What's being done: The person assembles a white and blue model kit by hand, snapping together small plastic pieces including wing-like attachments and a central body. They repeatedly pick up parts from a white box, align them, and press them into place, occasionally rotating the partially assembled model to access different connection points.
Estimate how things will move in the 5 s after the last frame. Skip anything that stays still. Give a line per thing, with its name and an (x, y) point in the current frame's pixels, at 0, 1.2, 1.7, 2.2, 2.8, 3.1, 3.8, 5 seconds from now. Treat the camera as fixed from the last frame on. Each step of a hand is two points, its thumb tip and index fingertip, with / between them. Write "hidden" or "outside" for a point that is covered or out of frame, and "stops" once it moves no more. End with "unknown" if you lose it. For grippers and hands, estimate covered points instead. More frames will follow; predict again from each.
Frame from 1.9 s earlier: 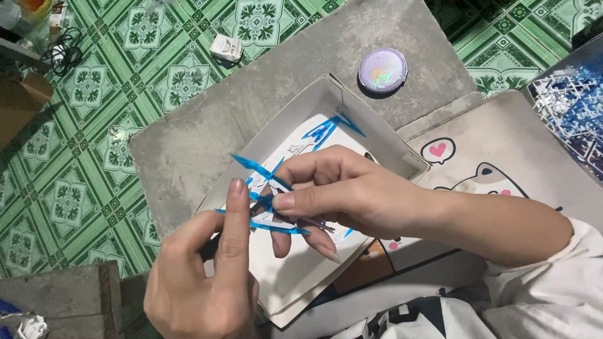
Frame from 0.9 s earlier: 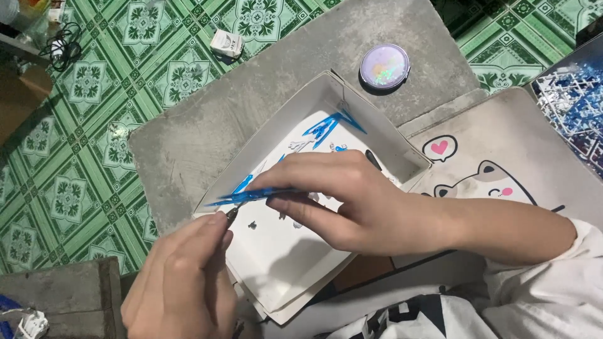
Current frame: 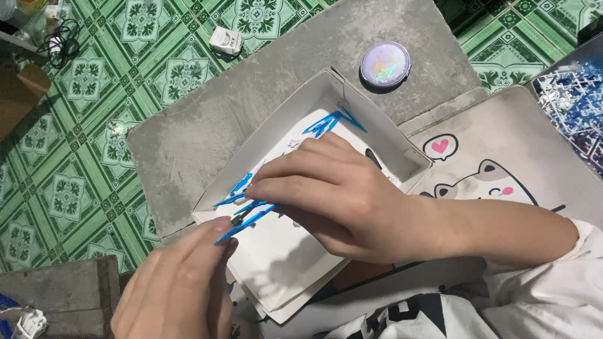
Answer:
blue and white model wing assembly: (251, 216) (284, 207) (276, 222) (270, 223) (277, 213) (279, 211) (280, 203) (274, 205)
black hobby knife: (233, 224) (220, 272) (252, 262) (251, 261) (249, 258) (256, 251) hidden hidden
left hand: (220, 260)/(228, 232) (238, 262)/(222, 245) (265, 262)/(257, 243) (259, 254)/(252, 242) (271, 252)/(228, 219) (276, 254)/(236, 223) (268, 260)/(271, 214) (284, 226)/(286, 219)
right hand: (284, 209)/(256, 194) (295, 216)/(291, 200) (297, 228)/(289, 220) (289, 219)/(277, 215) (291, 234)/(240, 176) (300, 252)/(235, 174) (304, 234)/(231, 169) (291, 234)/(237, 168)

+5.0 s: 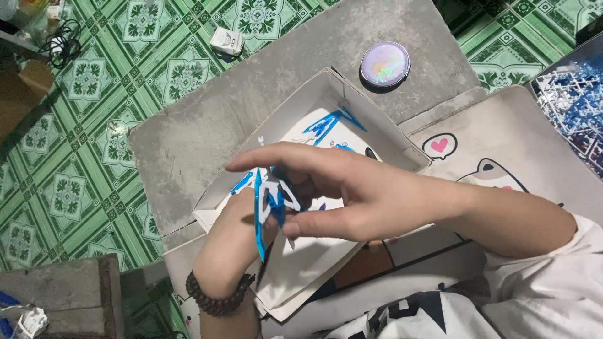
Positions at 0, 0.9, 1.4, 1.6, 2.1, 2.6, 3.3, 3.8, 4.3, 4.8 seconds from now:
blue and white model wing assembly: (273, 200) (280, 193) (271, 199) (268, 202) (258, 210) (264, 215) (257, 195) (256, 193) (270, 174) (269, 167)
left hand: (284, 224)/(285, 217) (261, 214)/(250, 206) (254, 228)/(207, 214) (251, 236)/(198, 221) (271, 230)/(229, 252) (260, 226)/(205, 263) (262, 205)/(230, 243) (260, 197)/(241, 211) (254, 195)/(242, 194) (248, 190)/(249, 175)
right hand: (289, 228)/(237, 163) (297, 220)/(249, 139) (265, 224)/(248, 179) (268, 224)/(241, 198) (260, 239)/(246, 221) (272, 225)/(255, 187) (278, 208)/(264, 190) (295, 203)/(273, 188) (293, 195)/(277, 193) (289, 181)/(275, 166)

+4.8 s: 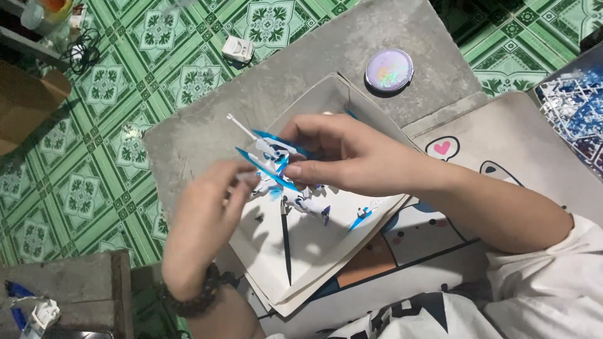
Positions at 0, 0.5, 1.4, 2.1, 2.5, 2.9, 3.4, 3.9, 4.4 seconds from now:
blue and white model wing assembly: (273, 160) (270, 167) (272, 161) (265, 164) (268, 151) (264, 151) (263, 172) (277, 174) (275, 177)
left hand: (254, 186)/(255, 172) (257, 175)/(271, 192) (269, 179)/(261, 166) (273, 187)/(265, 171) (276, 168)/(266, 154) (259, 172)/(245, 150) (224, 184)/(224, 180) (255, 196)/(218, 170) (271, 201)/(276, 183)
right hand: (292, 173)/(279, 160) (284, 176)/(284, 176) (287, 177)/(281, 163) (285, 177)/(286, 177) (287, 165)/(289, 161) (284, 164)/(283, 159) (285, 171)/(275, 166) (303, 178)/(294, 172) (289, 178)/(291, 178)

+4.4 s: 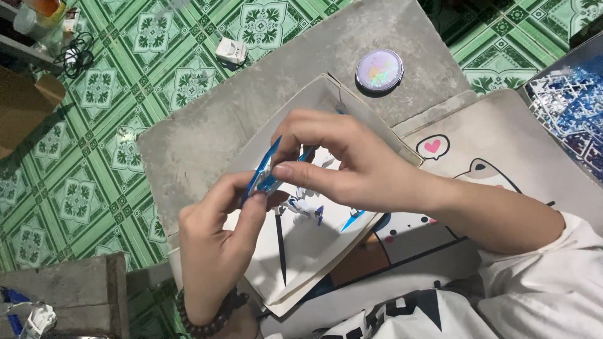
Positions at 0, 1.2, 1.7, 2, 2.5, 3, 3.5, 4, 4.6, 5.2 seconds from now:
blue and white model wing assembly: (267, 174) (275, 193) (289, 195) (290, 197) (269, 190) (264, 178) (260, 179) (256, 189) (274, 132) (273, 144)
blue blade piece with white rod: hidden hidden hidden hidden hidden hidden hidden hidden (291, 245) (229, 180)
left hand: (263, 198)/(268, 181) (255, 190)/(258, 182) (274, 202)/(270, 191) (271, 200)/(269, 193) (260, 191)/(263, 192) (255, 190)/(269, 198) (259, 186)/(252, 177) (271, 196)/(260, 183) (289, 230)/(286, 205) (229, 187)/(217, 159)
right hand: (280, 175)/(281, 176) (285, 195)/(274, 192) (285, 195)/(305, 201) (288, 196)/(307, 204) (291, 213)/(286, 214) (283, 200)/(291, 210) (288, 192)/(286, 195) (291, 202)/(289, 205) (299, 171)/(297, 168) (286, 175)/(278, 188)

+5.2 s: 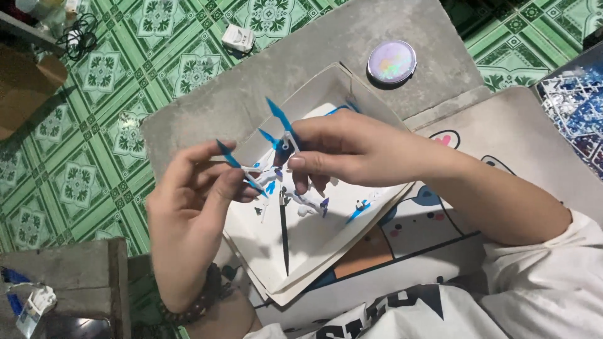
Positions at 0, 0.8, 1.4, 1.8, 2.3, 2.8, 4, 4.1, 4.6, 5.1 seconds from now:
blue and white model wing assembly: (285, 132) (279, 163) (278, 147) (279, 142) (283, 149) (285, 137) hidden hidden (264, 242) (284, 262)
blue blade piece with white rod: (237, 168) hidden hidden hidden hidden hidden (261, 171) stops
small blue pronged piece: (273, 143) (272, 174) (270, 161) (270, 158) (278, 166) hidden (266, 194) stops
left hand: (237, 175)/(226, 146) (266, 180)/(267, 175) (277, 173)/(275, 174) (275, 173)/(270, 178) (283, 179)/(286, 168) (281, 160)/(273, 172) (255, 205)/(250, 218) (252, 206)/(251, 213) (264, 251)/(262, 235) (288, 265)/(283, 254)
right hand: (297, 164)/(288, 178) (288, 193)/(283, 174) (288, 161)/(283, 157) (284, 155)/(285, 153) (302, 157)/(291, 151) (295, 152)/(294, 150) (269, 192)/(265, 189) (273, 197)/(269, 195) (283, 242)/(277, 233) (301, 267)/(294, 256)

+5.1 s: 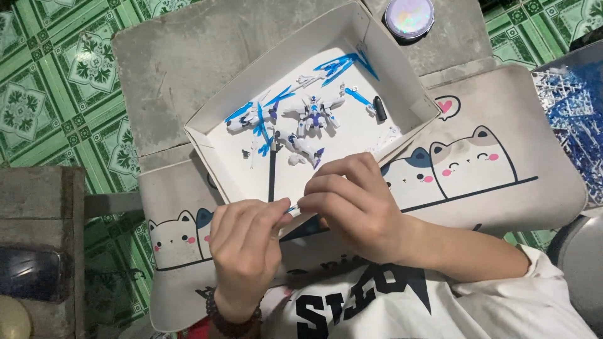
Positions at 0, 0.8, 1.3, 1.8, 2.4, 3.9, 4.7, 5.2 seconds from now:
blue and white model wing assembly: (293, 207) (308, 193) (308, 187) (330, 171) (284, 152) (273, 160) stops
blue blade piece with white rod: (261, 121) (261, 121) (261, 121) (261, 121) (261, 121) (295, 174) (302, 152) (262, 129)
left hand: (288, 215)/(287, 201) (280, 202)/(286, 207) (303, 201)/(301, 198) (302, 189)/(301, 197) (251, 157)/(248, 159) (285, 176)/(296, 195) (261, 188)/(272, 203) (252, 168)/(248, 170)
right hand: (310, 215)/(303, 203) (334, 188)/(313, 177) (318, 210)/(312, 197) (330, 190)/(328, 200) (302, 155)/(292, 148) (299, 185)/(294, 176) (322, 168)/(320, 183) (273, 154)/(267, 147)

